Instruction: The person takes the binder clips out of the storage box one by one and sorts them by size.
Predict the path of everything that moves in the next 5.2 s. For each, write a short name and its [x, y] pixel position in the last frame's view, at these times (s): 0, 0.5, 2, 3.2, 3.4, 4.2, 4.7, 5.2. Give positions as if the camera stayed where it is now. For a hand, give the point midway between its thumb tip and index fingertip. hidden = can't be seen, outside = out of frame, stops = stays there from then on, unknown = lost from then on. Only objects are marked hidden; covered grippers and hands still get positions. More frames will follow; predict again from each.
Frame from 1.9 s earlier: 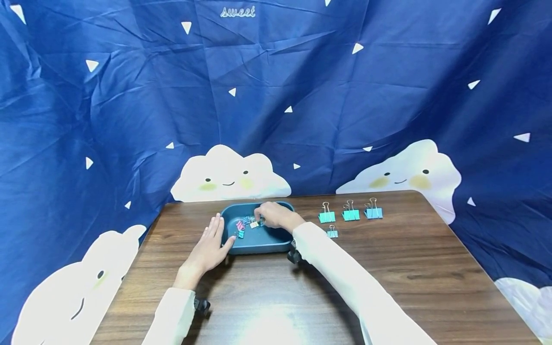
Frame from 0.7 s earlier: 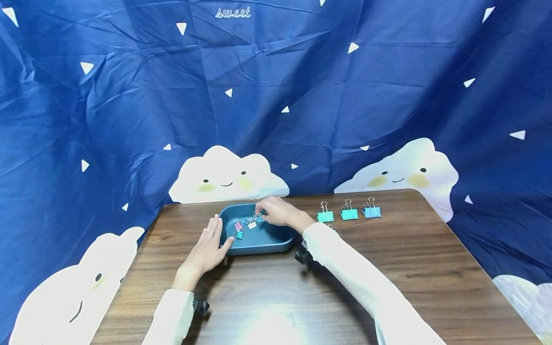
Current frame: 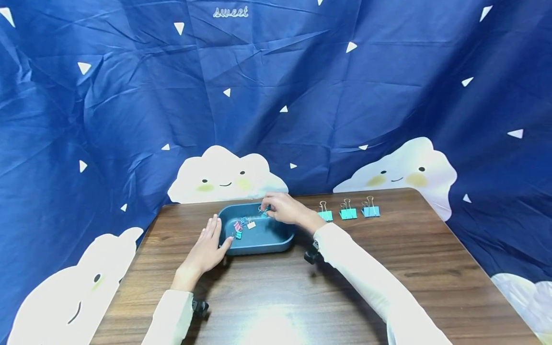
medium teal binder clip: [264, 215] [268, 212] [303, 209] [337, 215] [342, 218] [352, 229] stops
right hand: [270, 212] [275, 210] [311, 206] [345, 212] [350, 214] [361, 225] [361, 229] [362, 229]

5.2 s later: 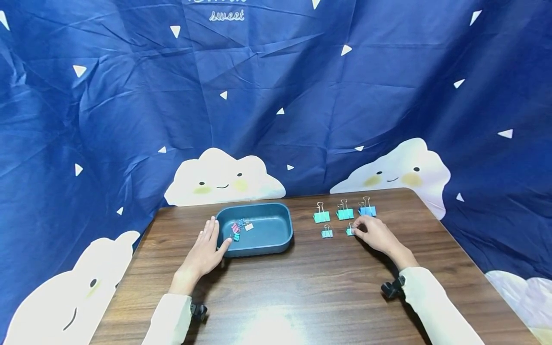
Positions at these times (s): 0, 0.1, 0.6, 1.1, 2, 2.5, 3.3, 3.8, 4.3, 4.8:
right hand: [359, 229] [359, 229] [360, 228] [361, 222] [330, 216] [307, 216] [275, 216] [256, 217] [247, 217] [242, 220]

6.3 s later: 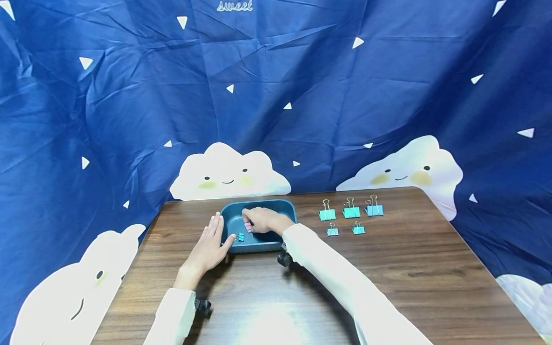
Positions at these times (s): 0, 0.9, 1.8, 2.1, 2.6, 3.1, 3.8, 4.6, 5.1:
pink binder clip: [248, 227] [252, 222] [257, 214] [262, 211] [271, 207] [286, 207] [312, 203] [347, 206] [363, 212]
right hand: [256, 225] [254, 220] [261, 213] [267, 209] [277, 205] [292, 205] [319, 201] [353, 204] [369, 209]

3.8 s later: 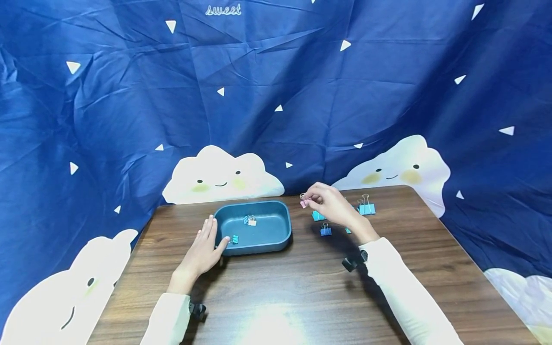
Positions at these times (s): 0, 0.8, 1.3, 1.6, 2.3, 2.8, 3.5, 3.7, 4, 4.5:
pink binder clip: [304, 203] [339, 205] [354, 211] [360, 213] [368, 221] [372, 226] stops
right hand: [311, 201] [345, 204] [360, 209] [366, 210] [373, 217] [378, 221] [380, 222] [381, 221] [382, 219] [375, 218]

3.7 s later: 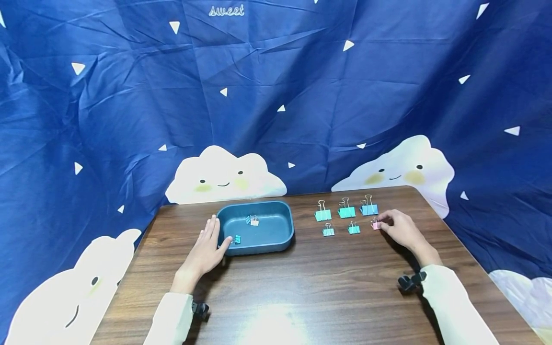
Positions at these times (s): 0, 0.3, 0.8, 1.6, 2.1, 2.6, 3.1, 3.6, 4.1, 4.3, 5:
right hand: [384, 221] [385, 219] [377, 218] [340, 216] [315, 215] [297, 214] [284, 215] [272, 215] [264, 213] [262, 212] [261, 220]

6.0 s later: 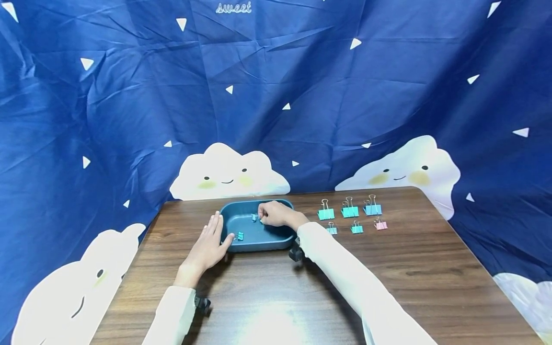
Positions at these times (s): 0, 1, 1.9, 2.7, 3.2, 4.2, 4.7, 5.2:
small pale yellow binder clip: [262, 221] [267, 217] [271, 215] [281, 213] [292, 214] [317, 227] [327, 237] [334, 247]
right hand: [268, 218] [272, 216] [276, 214] [286, 211] [297, 211] [324, 224] [334, 234] [341, 244]

